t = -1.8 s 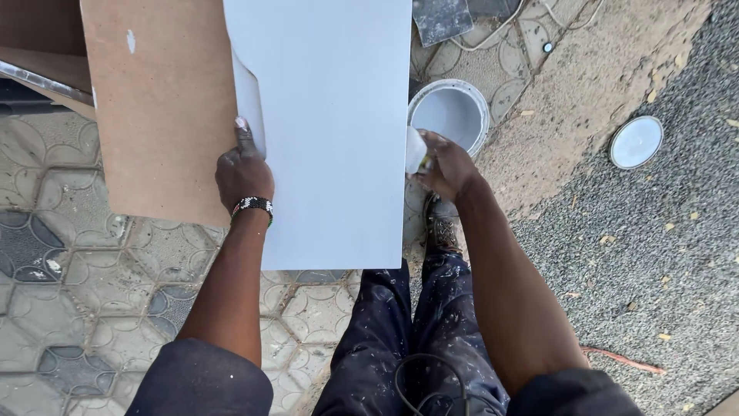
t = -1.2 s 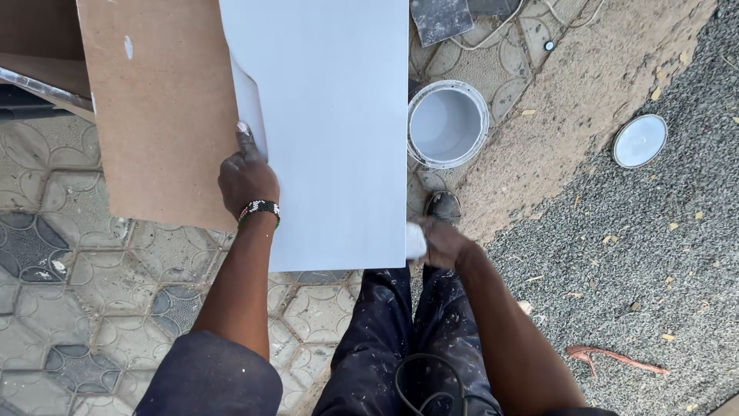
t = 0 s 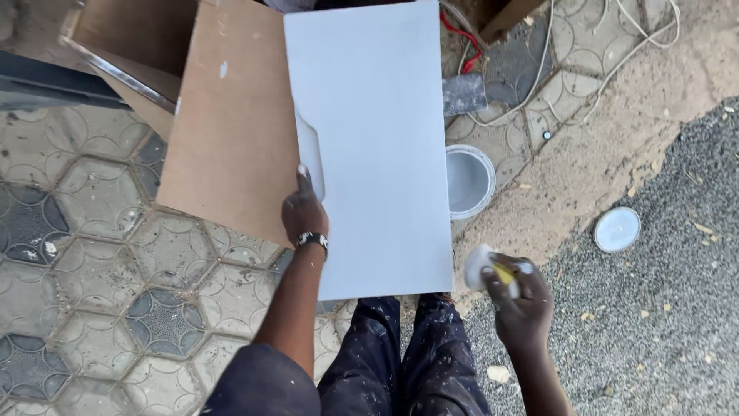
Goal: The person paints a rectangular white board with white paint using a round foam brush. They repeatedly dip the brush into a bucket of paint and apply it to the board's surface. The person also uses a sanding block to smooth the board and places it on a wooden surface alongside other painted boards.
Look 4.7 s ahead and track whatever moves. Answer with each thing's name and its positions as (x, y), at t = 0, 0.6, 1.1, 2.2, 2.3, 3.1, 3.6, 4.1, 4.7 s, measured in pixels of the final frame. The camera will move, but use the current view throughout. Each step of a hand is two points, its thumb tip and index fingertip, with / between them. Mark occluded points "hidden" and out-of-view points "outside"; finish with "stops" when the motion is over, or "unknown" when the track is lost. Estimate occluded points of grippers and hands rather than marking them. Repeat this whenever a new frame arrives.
white rectangular board: (372, 150) (279, 145) (348, 130) stops
round foam brush with yellow grip: (487, 269) (495, 248) (475, 211) (462, 194) (459, 196) (444, 204) (470, 190) (450, 159) (465, 106)
left hand: (305, 182)/(300, 168) (259, 208)/(285, 213) (346, 230)/(371, 246) (432, 234)/(429, 216) (427, 237)/(428, 218) (429, 217)/(426, 210) (431, 218)/(429, 208) (398, 159)/(400, 175) (384, 105)/(364, 155)
right hand: (488, 278)/(493, 266) (505, 250)/(511, 243) (476, 209)/(480, 206) (465, 181)/(462, 183) (463, 184)/(459, 186) (454, 192)/(450, 191) (479, 180)/(468, 177) (452, 170)/(460, 158) (459, 120)/(474, 107)

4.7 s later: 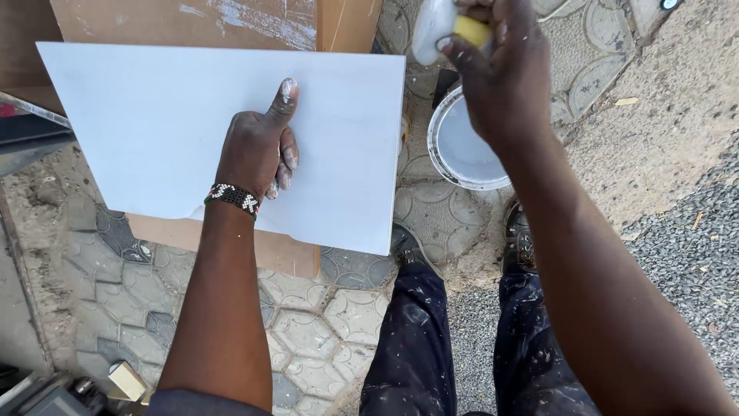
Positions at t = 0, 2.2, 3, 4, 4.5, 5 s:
round foam brush with yellow grip: (445, 28) hidden (437, 184) (438, 19) (403, 239) (420, 111)
left hand: (293, 79)/(291, 161) (258, 101)/(273, 180) (259, 102)/(285, 176) (254, 103)/(268, 174) (255, 99)/(269, 171) (259, 105)/(284, 177)

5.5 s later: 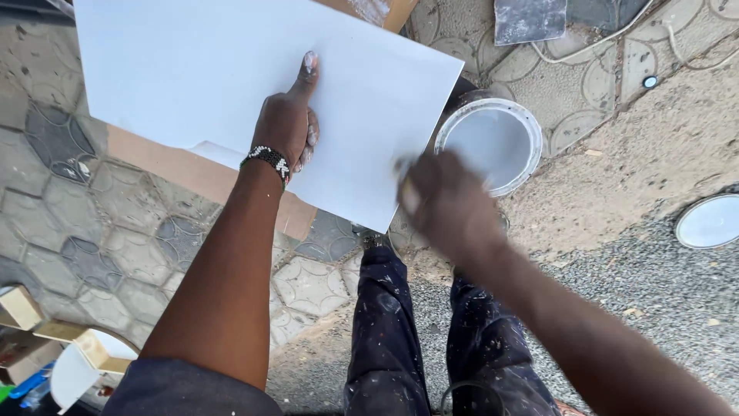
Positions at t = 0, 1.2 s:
round foam brush with yellow grip: (405, 179) (395, 233)
left hand: (314, 54)/(310, 138) (304, 118)/(320, 152)
right hand: (406, 184)/(404, 172) (386, 235)/(404, 216)

